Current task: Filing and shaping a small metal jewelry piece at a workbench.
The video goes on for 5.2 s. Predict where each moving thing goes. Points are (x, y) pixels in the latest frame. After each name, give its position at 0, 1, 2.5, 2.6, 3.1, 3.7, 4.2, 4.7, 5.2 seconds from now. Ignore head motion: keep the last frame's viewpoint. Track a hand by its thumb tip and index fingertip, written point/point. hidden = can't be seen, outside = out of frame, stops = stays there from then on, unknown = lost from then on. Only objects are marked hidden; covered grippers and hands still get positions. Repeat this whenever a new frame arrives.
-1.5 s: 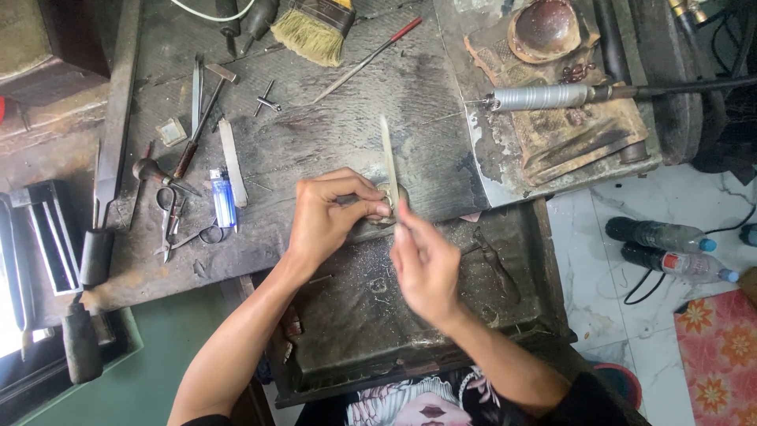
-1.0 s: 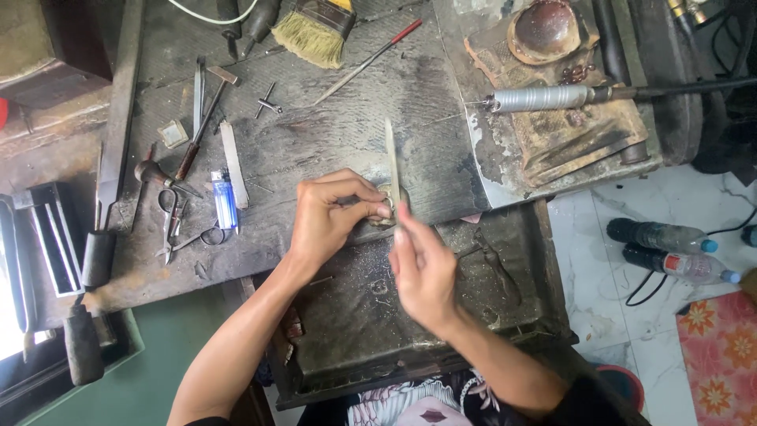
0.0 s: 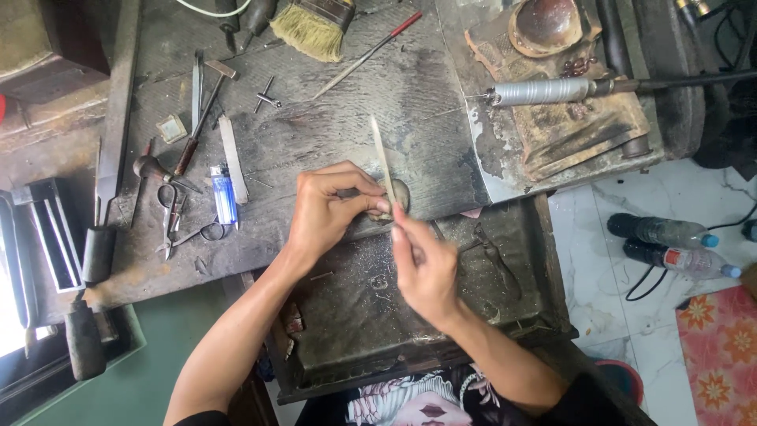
slim metal hand file: (386, 172) (382, 170) (385, 180) (389, 185) (394, 186) (399, 226) (398, 230) stops
right hand: (388, 233)/(386, 211) (393, 227)/(386, 208) (395, 239)/(394, 215) (392, 245)/(391, 223) (402, 244)/(393, 225) (401, 273)/(393, 254) (398, 279)/(401, 258) (401, 278)/(390, 271) (396, 285)/(388, 268)

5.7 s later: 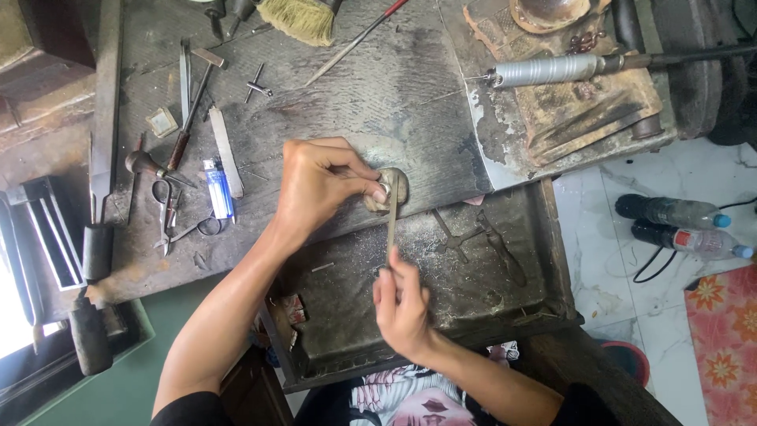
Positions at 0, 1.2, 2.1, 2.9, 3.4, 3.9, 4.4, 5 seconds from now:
slim metal hand file: (392, 225) (394, 176) (393, 213) (393, 220) (390, 222) (392, 223) (396, 220) (397, 216)
right hand: (383, 272)/(383, 251) (396, 230)/(385, 217) (387, 253)/(381, 243) (384, 264)/(380, 247) (384, 268)/(385, 239) (385, 272)/(381, 248) (396, 271)/(396, 247) (399, 265)/(392, 249)

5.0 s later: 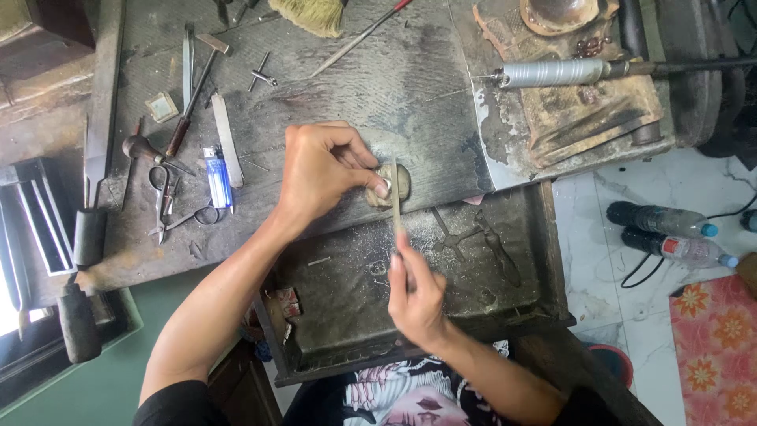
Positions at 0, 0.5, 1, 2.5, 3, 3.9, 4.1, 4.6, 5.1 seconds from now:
slim metal hand file: (396, 211) (391, 202) (391, 188) (383, 164) (384, 166) (383, 152) (400, 195) (401, 198) (402, 204)
left hand: (387, 193)/(373, 164) (388, 190)/(373, 161) (388, 190)/(374, 162) (389, 188)/(368, 160) (389, 189)/(361, 166) stops
right hand: (397, 260)/(391, 244) (393, 256)/(387, 240) (395, 244)/(389, 225) (397, 222)/(385, 209) (400, 225)/(390, 204) (402, 217)/(393, 194) (409, 254)/(405, 228) (406, 254)/(404, 229) (409, 259)/(402, 237)

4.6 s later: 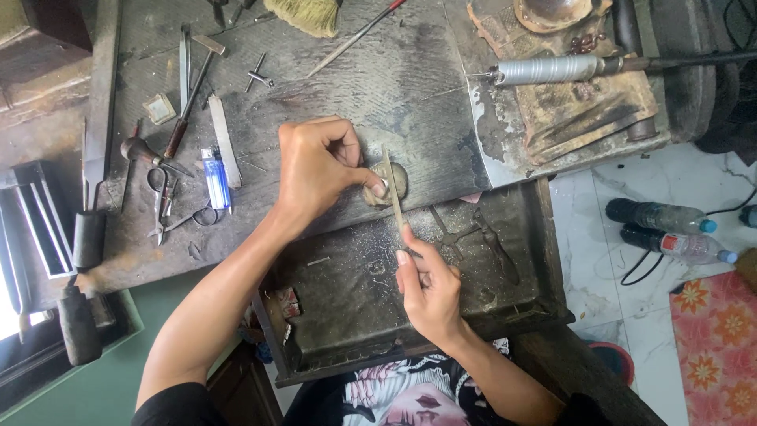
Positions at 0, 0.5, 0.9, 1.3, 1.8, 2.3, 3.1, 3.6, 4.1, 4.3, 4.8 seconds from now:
slim metal hand file: (395, 199) (396, 204) (393, 179) (390, 174) (395, 188) (400, 193) (400, 212) (398, 227) (390, 176) (398, 225) (400, 232)
left hand: (385, 190)/(352, 168) (384, 190)/(352, 168) (386, 187)/(350, 167) (385, 188)/(349, 170) (388, 189)/(350, 168) (388, 189)/(353, 170) (380, 206)/(378, 190) (379, 195)/(373, 189) (385, 193)/(377, 180) (388, 196)/(377, 182) (384, 190)/(377, 185)
right hand: (401, 255)/(398, 230) (404, 260)/(397, 238) (403, 242)/(394, 219) (403, 236)/(396, 211) (404, 251)/(400, 223) (406, 254)/(402, 225) (401, 267)/(406, 235) (400, 288)/(404, 256) (401, 243)/(396, 215) (398, 278)/(393, 257) (393, 286)/(397, 260)

